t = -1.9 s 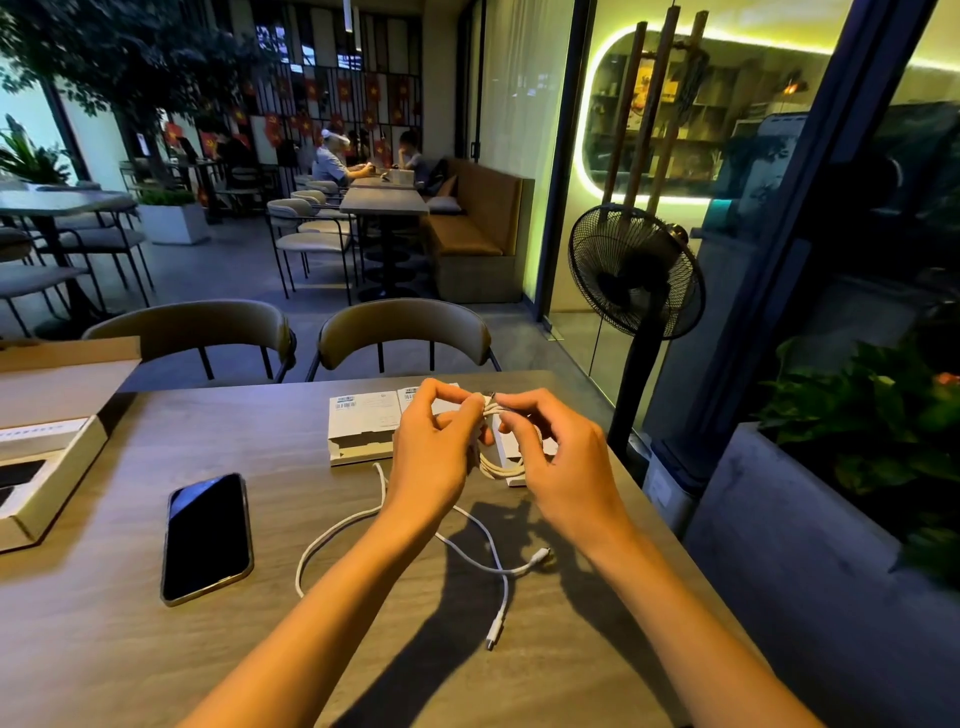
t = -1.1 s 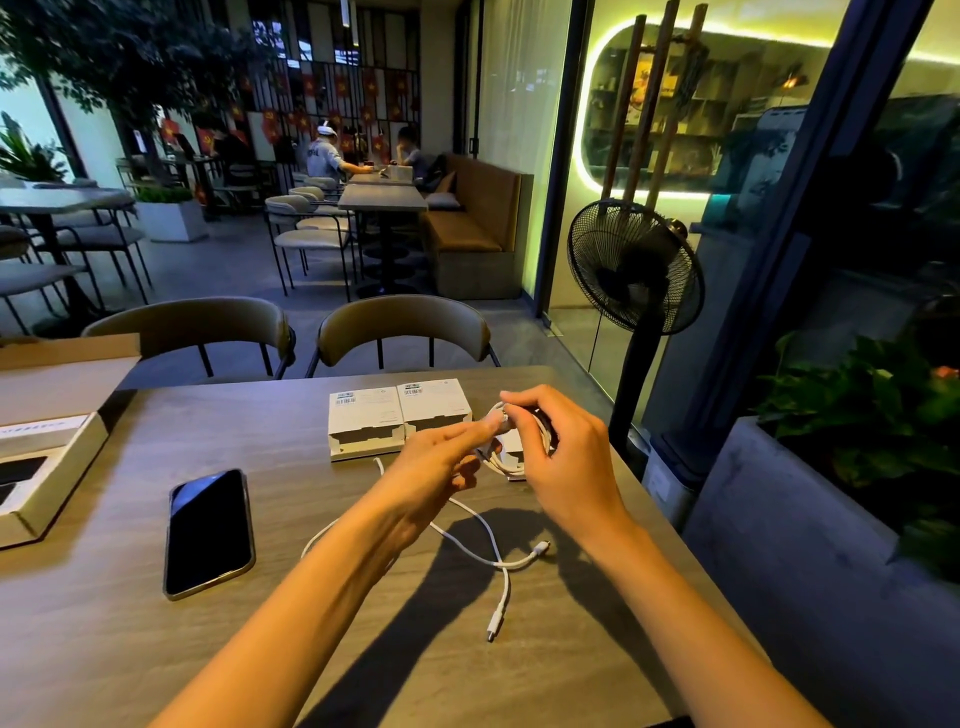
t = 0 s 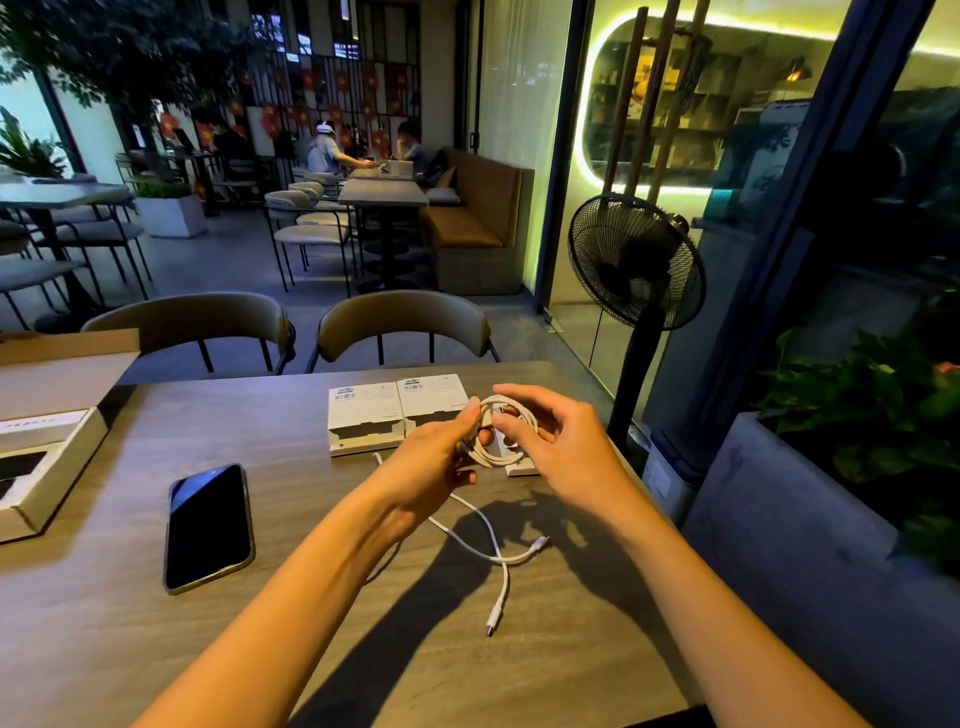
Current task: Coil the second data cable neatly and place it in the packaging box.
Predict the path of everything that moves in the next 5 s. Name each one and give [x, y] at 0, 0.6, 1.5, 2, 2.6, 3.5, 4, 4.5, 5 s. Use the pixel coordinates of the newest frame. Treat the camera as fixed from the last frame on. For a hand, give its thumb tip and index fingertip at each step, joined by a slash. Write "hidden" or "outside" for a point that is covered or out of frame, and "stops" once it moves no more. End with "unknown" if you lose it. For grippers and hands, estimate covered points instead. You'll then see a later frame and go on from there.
white data cable: [502, 431] [492, 428] [468, 465] [488, 432] [512, 429] [480, 403] [481, 415] hidden hidden
small white packaging box: [434, 402] [434, 402] [434, 402] [434, 402] [434, 402] [470, 462] [473, 466] [484, 470] [489, 459]
left hand: [480, 396]/[502, 433] [468, 409]/[489, 414] [480, 416]/[487, 433] [445, 412]/[451, 410] [430, 445]/[421, 430] [449, 422]/[455, 413] [455, 426]/[457, 419] [460, 421]/[463, 411] [471, 425]/[463, 396]
right hand: [500, 415]/[496, 384] [482, 419]/[490, 389] [482, 448]/[486, 428] [509, 428]/[508, 425] [536, 424]/[539, 417] [500, 413]/[501, 408] [494, 425]/[493, 416] [492, 449]/[481, 450] [511, 447]/[520, 410]

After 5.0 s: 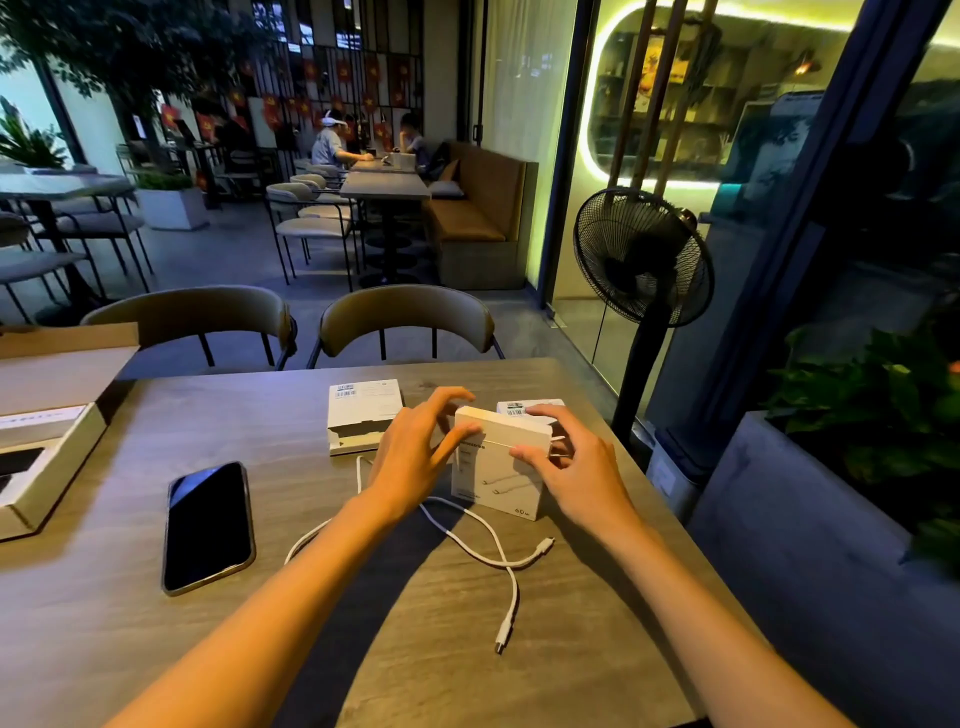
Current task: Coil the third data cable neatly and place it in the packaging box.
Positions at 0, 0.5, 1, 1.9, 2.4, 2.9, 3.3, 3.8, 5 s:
white data cable: [446, 533] [446, 533] [447, 531] [445, 422] [449, 479] [507, 402] [470, 468] [458, 431] [538, 469]
small white packaging box: [499, 464] [521, 370] [523, 426] [513, 424] stops
left hand: [477, 424]/[469, 394] [444, 402]/[442, 366] [467, 538]/[452, 529] [443, 425]/[451, 452] [475, 384]/[475, 421] [474, 437]/[477, 443] [442, 356]/[444, 375] [431, 349]/[437, 385] [455, 384]/[471, 414]
right hand: [518, 448]/[527, 409] [548, 396]/[559, 345] [577, 453]/[558, 439] [606, 359]/[588, 367] [490, 395]/[474, 403] [632, 340]/[605, 340] [493, 473]/[481, 376] [517, 290]/[503, 334] [566, 353]/[552, 368]

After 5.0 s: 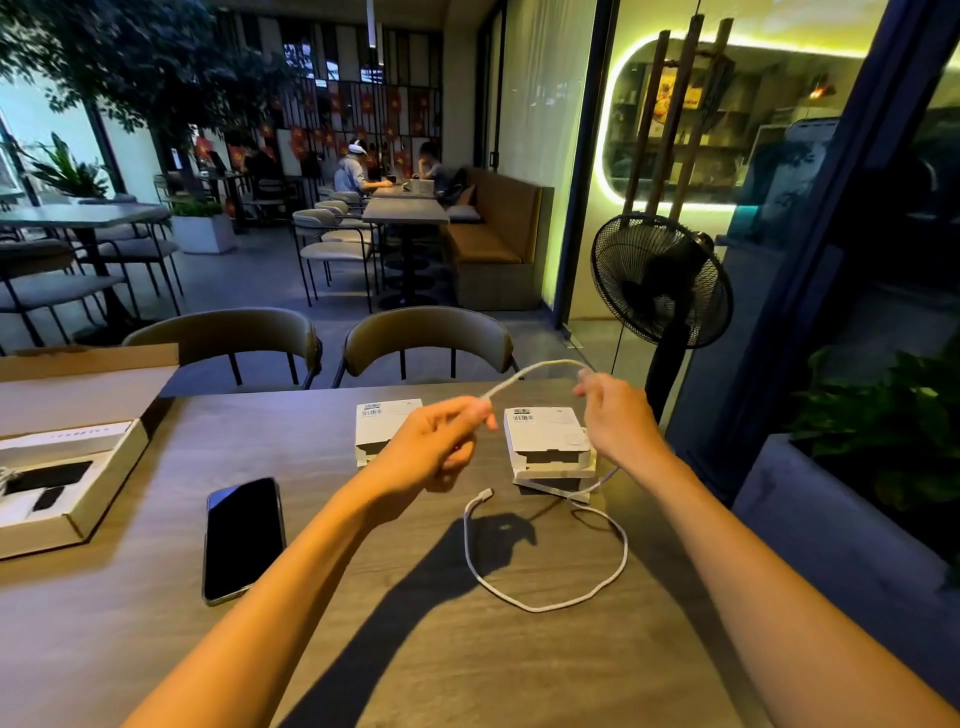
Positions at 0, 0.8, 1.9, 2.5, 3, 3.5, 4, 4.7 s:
white data cable: [562, 488] [551, 479] [516, 405] [513, 454] [469, 416] [462, 398] [495, 448] [524, 456]
left hand: [484, 405]/[498, 434] [463, 393]/[467, 454] [465, 351]/[478, 383] [494, 388]/[489, 445] [479, 379]/[483, 400] [457, 347]/[487, 378] [504, 413]/[503, 467] [513, 430]/[529, 406]
right hand: [588, 375]/[574, 390] [492, 388]/[503, 409] [494, 407]/[473, 438] [489, 412]/[507, 421] [477, 439]/[471, 470] [477, 496]/[458, 496] [491, 444]/[492, 439] [534, 398]/[522, 404]

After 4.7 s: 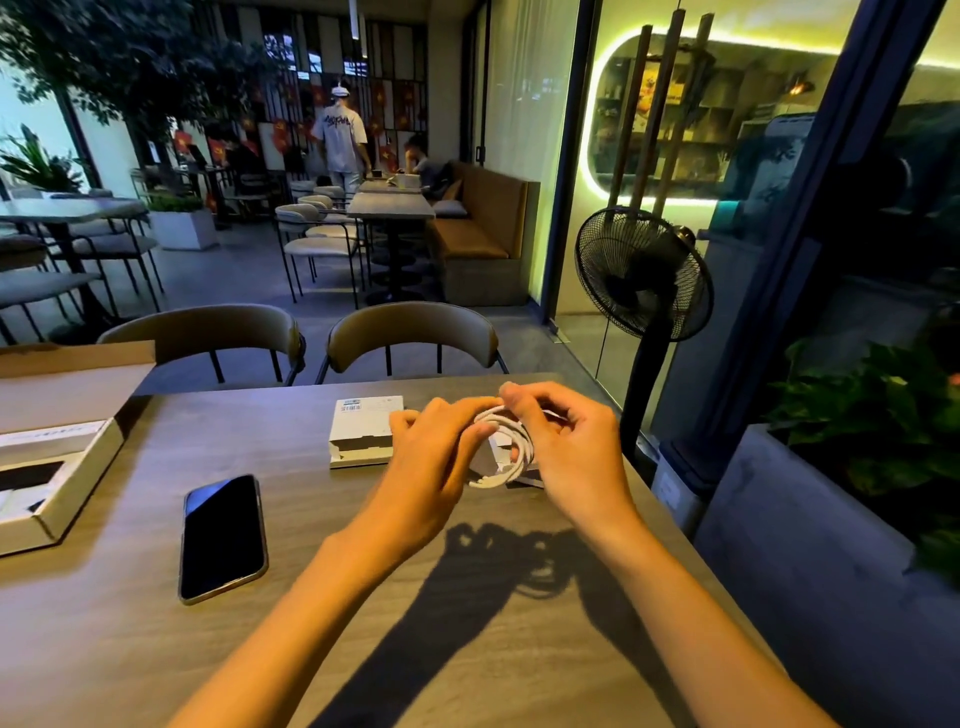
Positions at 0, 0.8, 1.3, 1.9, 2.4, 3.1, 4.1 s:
white data cable: [501, 447] [485, 438] [489, 416] [480, 411] [484, 403] [468, 430] hidden
small white packaging box: [365, 429] [365, 429] [365, 429] [365, 429] [365, 429] [454, 504] [460, 499]
left hand: [490, 422]/[506, 398] [487, 439]/[484, 407] [470, 407]/[476, 388] [433, 415]/[432, 402] [369, 469]/[360, 456] [433, 453]/[440, 438] [433, 472]/[429, 441]
right hand: [510, 390]/[498, 396] [483, 432]/[482, 413] [504, 400]/[508, 383] [488, 421]/[493, 400] [490, 413]/[497, 392] [478, 442]/[486, 407] [484, 487]/[492, 451]

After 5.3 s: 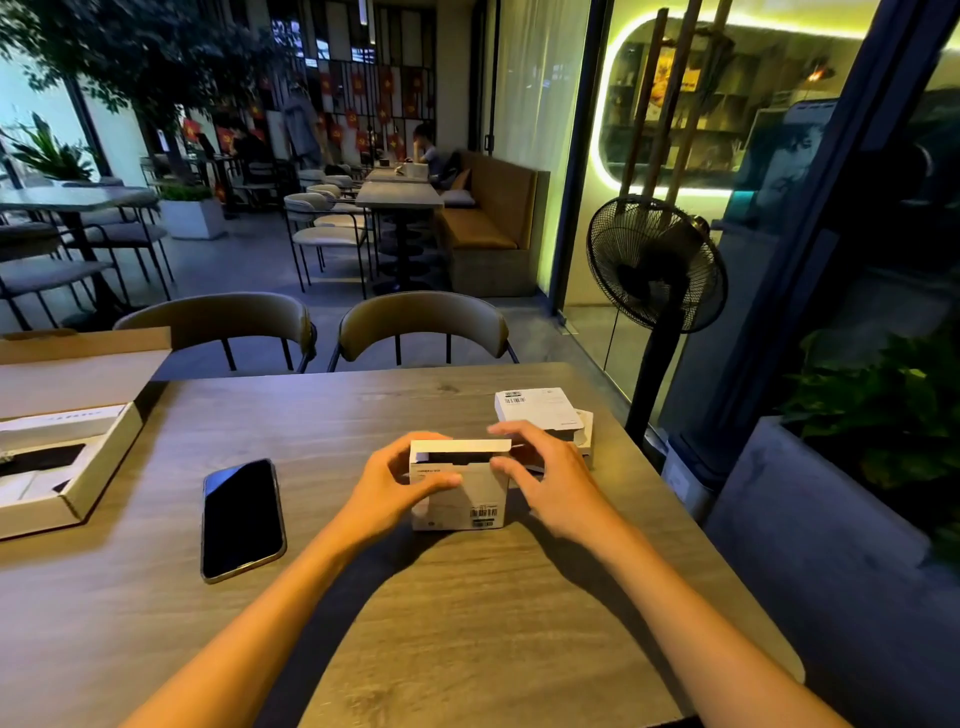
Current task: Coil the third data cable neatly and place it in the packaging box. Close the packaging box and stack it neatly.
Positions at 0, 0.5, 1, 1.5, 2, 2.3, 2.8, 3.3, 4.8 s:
small white packaging box: [540, 414] [540, 414] [540, 414] [540, 414] [540, 414] [531, 413] [514, 401] [526, 465] [492, 468]
small white packaging box: [459, 485] [460, 485] [456, 488] [449, 492] [441, 452] [437, 448] [381, 462] stops
left hand: [453, 478]/[448, 441] [433, 463]/[442, 434] [427, 450]/[435, 441] [435, 463]/[439, 447] [424, 449]/[425, 425] [424, 448]/[422, 423] [460, 435]/[436, 397] [492, 489]/[475, 442] [466, 448]/[463, 432]
right hand: [495, 458]/[489, 425] [493, 459]/[494, 447] [491, 452]/[497, 458] [480, 477]/[492, 473] [550, 422]/[559, 406] [556, 413]/[552, 416] [531, 398]/[529, 370] [514, 462]/[509, 446] [528, 440]/[519, 420]

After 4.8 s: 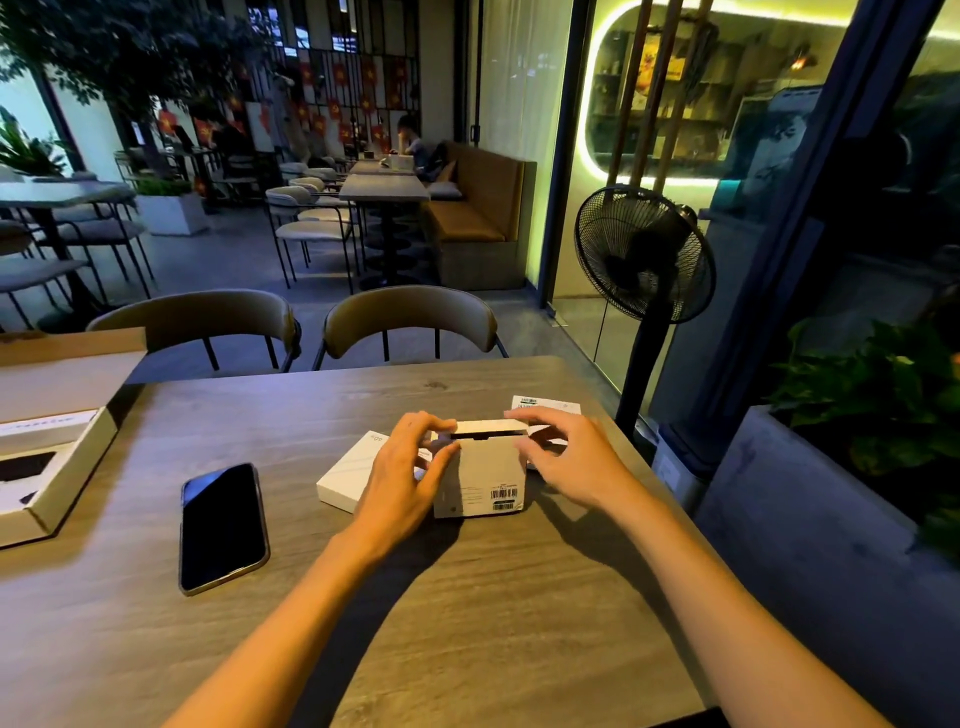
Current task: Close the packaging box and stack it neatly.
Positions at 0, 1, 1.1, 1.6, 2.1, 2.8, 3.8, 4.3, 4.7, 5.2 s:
small white packaging box: [480, 470] [476, 462] [477, 464] [472, 443] [392, 455] [370, 456] stops
small white packaging box: [546, 422] [546, 422] [546, 422] [546, 422] [546, 422] [520, 443] [500, 467] [491, 476] [483, 479] [486, 487]
left hand: [454, 447]/[451, 431] [451, 437]/[453, 426] [450, 438]/[454, 427] [449, 432]/[453, 418] [363, 425]/[358, 407] [450, 457]/[458, 448] [482, 445]/[470, 417] [455, 433]/[464, 431] [470, 446]/[474, 428] [479, 458]/[476, 443]
right hand: [518, 438]/[509, 418] [508, 437]/[504, 415] [511, 439]/[505, 416] [501, 448]/[494, 409] [437, 488]/[437, 450] [537, 453]/[558, 471] [522, 431]/[521, 423] [502, 438]/[504, 415] [505, 442]/[495, 429] [505, 461]/[495, 431]

